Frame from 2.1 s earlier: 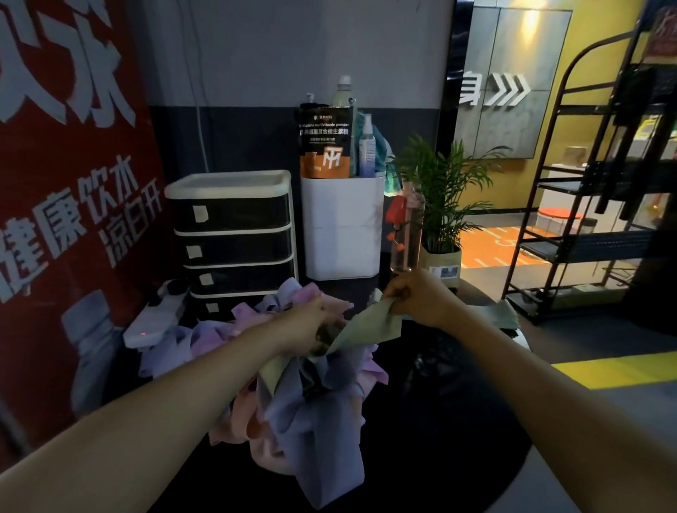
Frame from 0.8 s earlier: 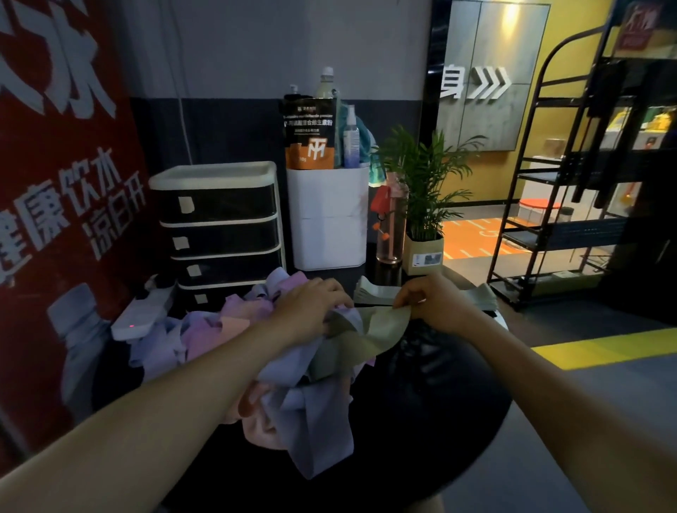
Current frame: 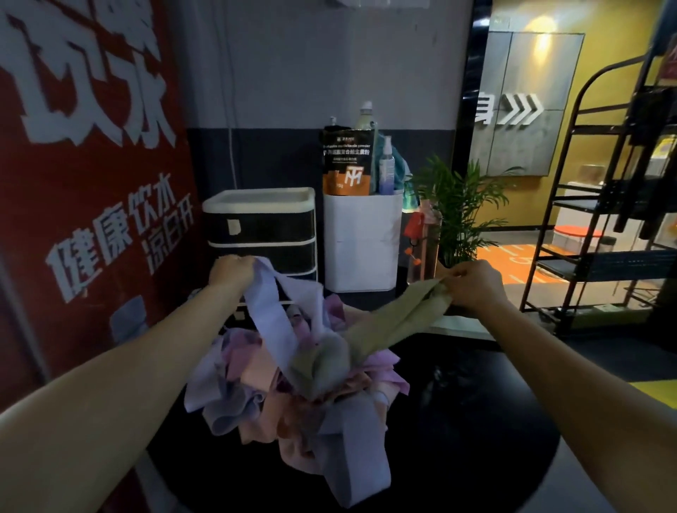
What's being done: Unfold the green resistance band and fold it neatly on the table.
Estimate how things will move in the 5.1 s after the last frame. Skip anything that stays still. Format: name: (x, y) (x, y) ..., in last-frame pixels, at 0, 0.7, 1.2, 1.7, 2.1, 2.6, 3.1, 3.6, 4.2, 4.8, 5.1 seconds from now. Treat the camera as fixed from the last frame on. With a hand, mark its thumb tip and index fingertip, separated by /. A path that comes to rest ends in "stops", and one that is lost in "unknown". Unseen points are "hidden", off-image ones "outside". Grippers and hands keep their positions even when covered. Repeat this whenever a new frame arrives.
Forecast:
green resistance band: (383, 326) (367, 292) (357, 233) (387, 261) (417, 276) (413, 283) (427, 272) (435, 290) (454, 297) (454, 319) (451, 318)
left hand: (247, 269)/(250, 276) (369, 290)/(361, 280) (340, 209)/(334, 202) (337, 224)/(338, 239) (355, 235)/(376, 207) (420, 227)/(421, 222) (422, 208)/(428, 204) (381, 242)/(377, 236) (382, 280)/(384, 279) (392, 305)/(389, 301) (399, 309)/(384, 293)
right hand: (448, 276)/(442, 282) (400, 216)/(392, 213) (416, 195)/(413, 193) (445, 238)/(437, 243) (446, 257)/(445, 267) (422, 243)/(427, 247) (426, 286)/(434, 277) (484, 329)/(494, 328) (526, 306)/(528, 305) (521, 311)/(525, 314) (507, 306)/(512, 299)

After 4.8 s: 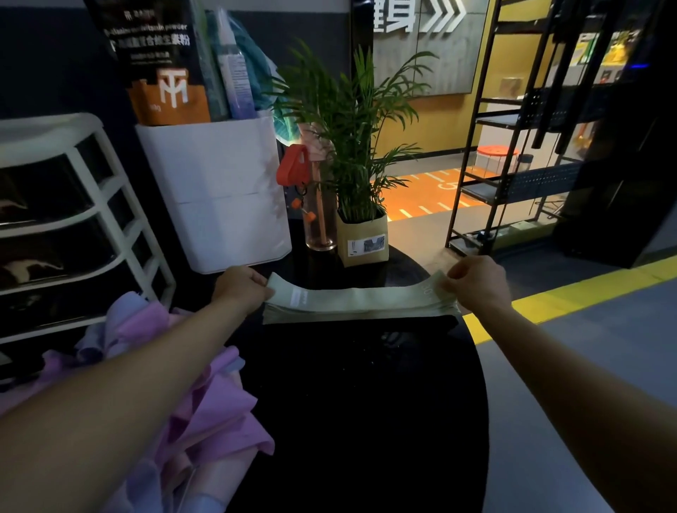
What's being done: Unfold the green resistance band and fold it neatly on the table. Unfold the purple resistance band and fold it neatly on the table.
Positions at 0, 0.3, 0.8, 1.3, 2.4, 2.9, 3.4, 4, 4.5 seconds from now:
pile of pink and purple resistance bands: (180, 413) (180, 413) (180, 413) (180, 413) (180, 413) (182, 424) (179, 413) (159, 419) (163, 430)
left hand: (272, 292)/(268, 288) (282, 297)/(262, 275) (281, 320)/(283, 286) (278, 324)/(280, 287) (298, 304)/(306, 293) (144, 364)/(152, 344) outside outside outside
right hand: (440, 276)/(446, 279) (423, 273)/(430, 261) (340, 319)/(341, 278) (348, 318)/(346, 286) (355, 317)/(349, 291) (222, 364)/(241, 327) (179, 390)/(167, 399) outside (139, 401)/(184, 335)

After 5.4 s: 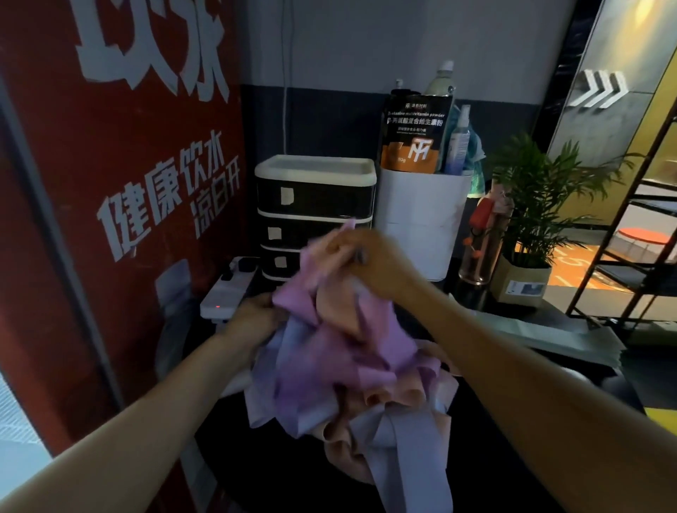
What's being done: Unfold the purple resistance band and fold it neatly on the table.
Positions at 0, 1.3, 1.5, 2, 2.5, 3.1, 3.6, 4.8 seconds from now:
light purple resistance band: hidden (354, 364) (374, 328) (404, 243) (457, 240) (424, 299) (474, 289) (490, 420)
pile of pink and purple resistance bands: (344, 360) (328, 385) (338, 386) (375, 382) stops
left hand: (285, 321)/(293, 311) (291, 323)/(279, 303) (304, 315)/(294, 294) (392, 286)/(375, 260) (399, 217)/(403, 226) (421, 227)/(429, 238) (467, 207)/(476, 220) (466, 390)/(476, 381)
right hand: (348, 262)/(334, 253) (366, 349)/(362, 345) (390, 292)/(383, 296) (431, 173)/(424, 176) (521, 185)/(514, 190) (500, 296)/(508, 278) (489, 246)/(481, 235) (525, 436)/(529, 425)

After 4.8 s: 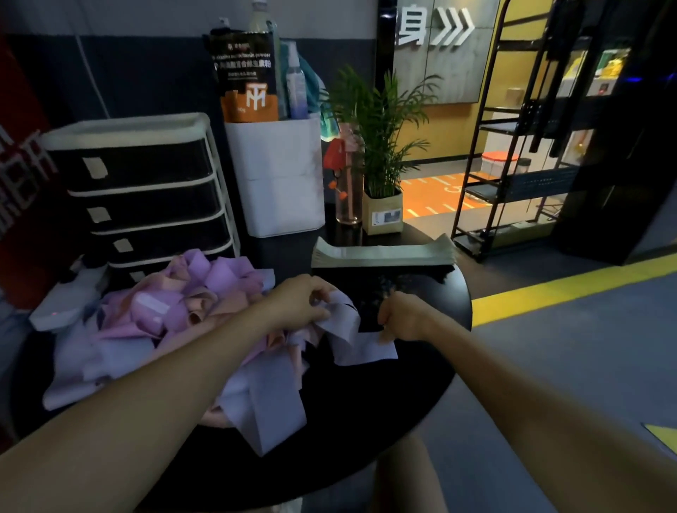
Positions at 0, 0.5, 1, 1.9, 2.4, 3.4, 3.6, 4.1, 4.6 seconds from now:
light purple resistance band: (347, 333) (351, 292) (322, 196) (404, 222) (400, 273) (382, 287) (377, 297) stops
pile of pink and purple resistance bands: (196, 328) (196, 328) (196, 328) (196, 328) (196, 328) (196, 328) (205, 329) (175, 336) (147, 313)
left hand: (328, 315)/(332, 305) (356, 250)/(354, 241) (322, 121)/(336, 122) (332, 267)/(330, 260) (327, 242)/(326, 245) (314, 264)/(307, 266) (315, 331)/(302, 309) (224, 379)/(251, 333) (146, 363)/(174, 319)
right hand: (379, 337)/(386, 327) (354, 237)/(359, 230) (341, 106)/(337, 109) (497, 167)/(492, 171) (477, 260)/(473, 267) (394, 271)/(402, 263) (332, 299)/(344, 274) (260, 329)/(256, 317) (185, 320)/(179, 313)

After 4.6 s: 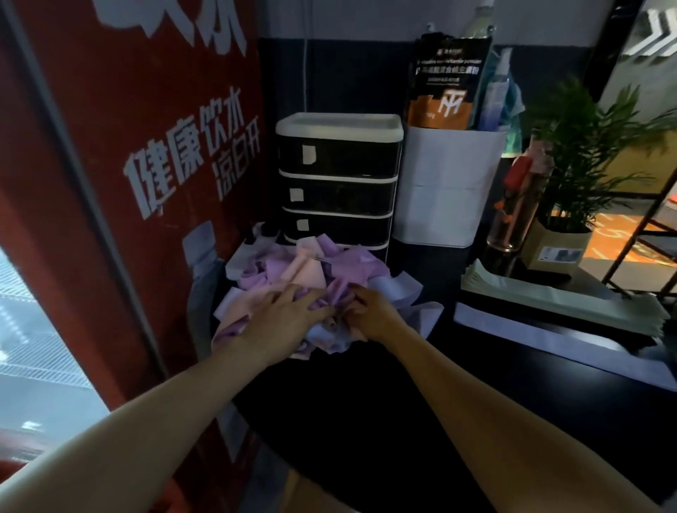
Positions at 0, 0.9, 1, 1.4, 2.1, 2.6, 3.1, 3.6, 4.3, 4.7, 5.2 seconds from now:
light purple resistance band: (330, 336) (340, 360) (332, 362) (353, 332) (449, 257) (504, 314) (525, 311) (557, 297) (570, 260) (570, 288) (579, 340)
pile of pink and purple resistance bands: (312, 291) (314, 308) (315, 310) (296, 309) (371, 298) stops
left hand: (309, 337)/(337, 304) (331, 347)/(329, 328) (332, 351)/(328, 333) (329, 313)/(330, 320) (421, 251)/(423, 230) (502, 242)/(478, 267) (523, 237)/(503, 265) (536, 238)/(540, 228) (498, 164)/(506, 152) (457, 239)/(460, 240) (456, 299)/(459, 302)
right hand: (342, 307)/(334, 298) (355, 352)/(357, 337) (354, 356)/(350, 341) (389, 292)/(382, 296) (489, 216)/(475, 223) (545, 255)/(535, 261) (526, 247)/(531, 229) (543, 224)/(572, 231) (553, 313)/(587, 319) (635, 330)/(628, 338) (671, 352)/(665, 349)

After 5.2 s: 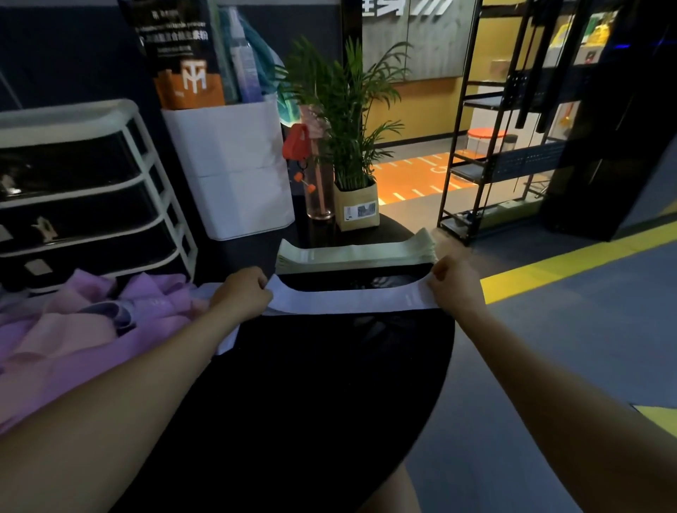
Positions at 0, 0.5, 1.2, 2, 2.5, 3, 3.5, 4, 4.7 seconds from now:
light purple resistance band: (225, 338) (225, 338) (225, 338) (225, 338) (203, 318) (138, 251) (120, 228) (129, 249) (200, 256)
pile of pink and purple resistance bands: (106, 338) (106, 338) (106, 338) (106, 338) (34, 381) (84, 375) stops
left hand: (263, 291)/(263, 293) (282, 315)/(271, 276) (276, 316)/(279, 278) (258, 295)/(261, 278) (176, 312)/(184, 300) (137, 215)/(142, 216) (148, 156)/(130, 138) (140, 122)/(131, 125) (218, 166)/(221, 157)
right hand: (437, 276)/(435, 274) (407, 286)/(411, 267) (367, 302)/(372, 282) (362, 302)/(367, 289) (225, 308)/(230, 306) (158, 165)/(148, 169) (140, 112)/(131, 110) (155, 89)/(150, 92) (210, 105)/(219, 120)

